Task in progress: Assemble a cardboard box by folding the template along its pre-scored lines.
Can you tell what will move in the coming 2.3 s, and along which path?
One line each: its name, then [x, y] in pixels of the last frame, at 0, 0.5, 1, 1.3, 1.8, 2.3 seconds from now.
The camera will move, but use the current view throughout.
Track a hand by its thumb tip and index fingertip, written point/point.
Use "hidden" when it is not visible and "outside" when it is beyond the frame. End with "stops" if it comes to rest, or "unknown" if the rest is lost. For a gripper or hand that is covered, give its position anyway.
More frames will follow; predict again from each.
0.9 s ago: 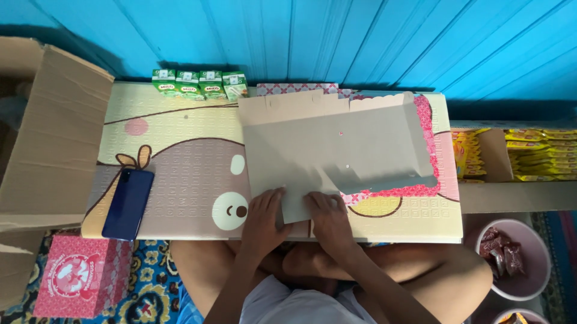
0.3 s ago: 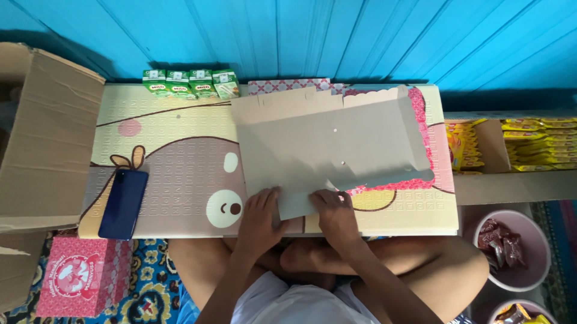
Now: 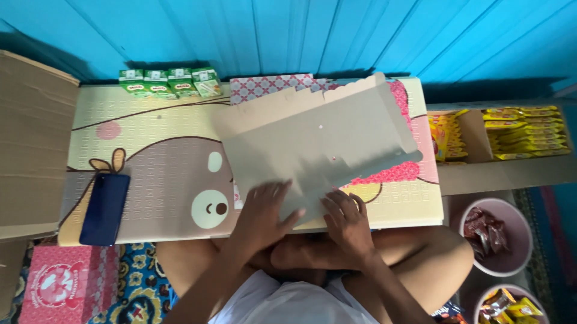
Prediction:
left hand: [303, 213]/[292, 182] [328, 178]/[314, 134] [329, 179]/[313, 135] [328, 180]/[313, 135] [324, 182]/[313, 136] [323, 182]/[313, 135]
right hand: [330, 212]/[323, 199] [309, 240]/[327, 211] [298, 223]/[320, 191] [301, 237]/[325, 207] [299, 236]/[317, 205] [296, 235]/[317, 203]

